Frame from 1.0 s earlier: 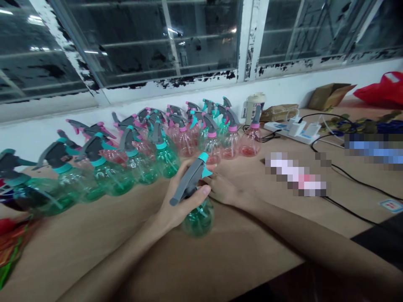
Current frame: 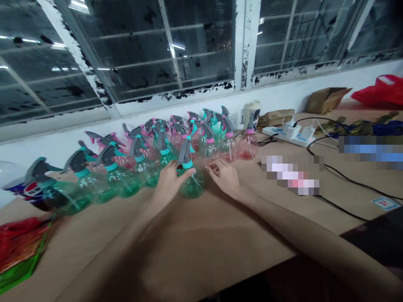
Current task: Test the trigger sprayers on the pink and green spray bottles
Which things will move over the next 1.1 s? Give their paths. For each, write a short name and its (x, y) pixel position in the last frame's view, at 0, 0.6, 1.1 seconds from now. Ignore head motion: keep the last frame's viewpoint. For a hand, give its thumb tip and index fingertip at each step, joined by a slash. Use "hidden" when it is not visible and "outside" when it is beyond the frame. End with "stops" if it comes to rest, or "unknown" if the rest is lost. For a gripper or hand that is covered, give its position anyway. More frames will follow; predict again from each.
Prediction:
green spray bottle with teal collar: (188, 170) (190, 154) (191, 152)
left hand: (193, 169)/(186, 167) (194, 151)/(188, 149) (191, 154)/(182, 145)
right hand: (209, 168)/(210, 169) (209, 169)/(209, 167) (214, 165)/(216, 162)

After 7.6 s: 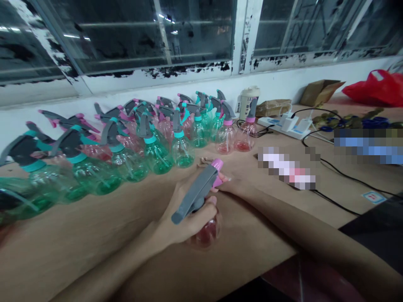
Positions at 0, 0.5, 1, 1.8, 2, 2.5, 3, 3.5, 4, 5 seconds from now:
pink spray bottle with grey head: (201, 208) (203, 206) (204, 201) (200, 138) (203, 136) stops
pink spray bottle with grey head: (227, 131) (227, 131) (227, 131) (227, 131) (227, 131) (227, 131) (227, 131) (225, 126) (225, 129) (193, 194)
left hand: (213, 199)/(224, 195) (216, 197)/(221, 188) (207, 194)/(206, 190) (209, 121)/(194, 133) (214, 121)/(198, 130) (212, 121)/(199, 130) (208, 143)/(195, 131) (231, 129)/(221, 120) (234, 127)/(227, 123) (206, 191)/(192, 154)

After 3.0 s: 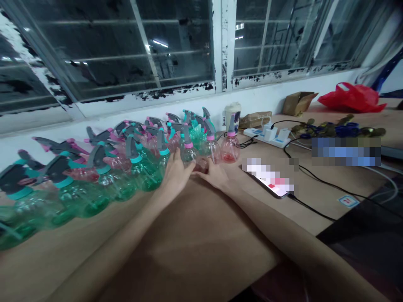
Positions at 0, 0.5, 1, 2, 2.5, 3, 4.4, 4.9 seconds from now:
pink spray bottle with grey head: (211, 144) (209, 142) (211, 144) (172, 213) (176, 211) hidden (167, 208) (166, 207)
left hand: (193, 160)/(181, 149) (214, 145)/(205, 137) (218, 142)/(212, 139) (182, 211)/(171, 175) (179, 199)/(185, 189) unknown
right hand: (194, 172)/(203, 160) (219, 150)/(222, 147) (231, 138)/(235, 137) (196, 171)/(199, 168) (201, 169)/(203, 167) (209, 166)/(210, 163) (203, 178)/(205, 175) (192, 184)/(194, 180)

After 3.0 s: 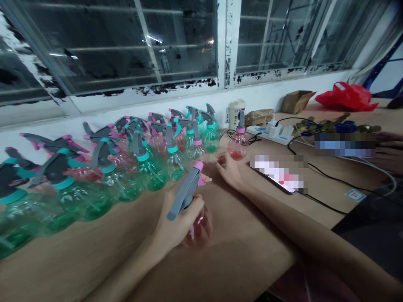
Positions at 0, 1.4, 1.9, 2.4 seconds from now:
right hand: (217, 163)/(218, 160) (211, 175)/(212, 173) (201, 182)/(202, 178) (201, 184)/(198, 178)

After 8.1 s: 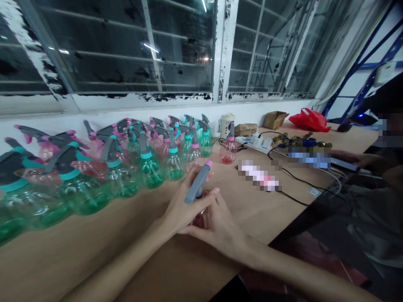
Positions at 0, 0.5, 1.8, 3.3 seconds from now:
pink spray bottle with grey head: (201, 201) (221, 166) (215, 148) (215, 148)
pink spray bottle with grey head: (230, 144) (230, 144) (229, 144) (210, 212)
left hand: (214, 188)/(212, 171) (211, 201)/(208, 189) (219, 226)/(220, 209) (215, 199)/(214, 176)
right hand: (182, 232)/(193, 200) (216, 178)/(220, 162) (230, 144)/(234, 142) (198, 219)/(204, 200)

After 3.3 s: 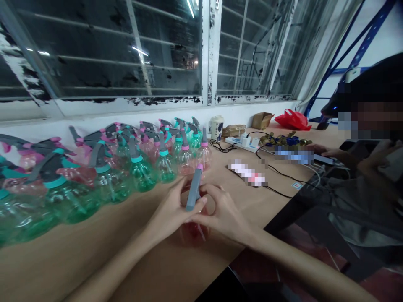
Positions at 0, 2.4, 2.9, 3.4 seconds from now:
pink spray bottle with grey head: (195, 208) (194, 171) (187, 171) (185, 175)
left hand: (203, 198)/(202, 176) (186, 187)/(186, 188) (188, 187)/(190, 190) (188, 188)/(192, 183)
right hand: (188, 218)/(193, 200) (183, 196)/(183, 184) unknown

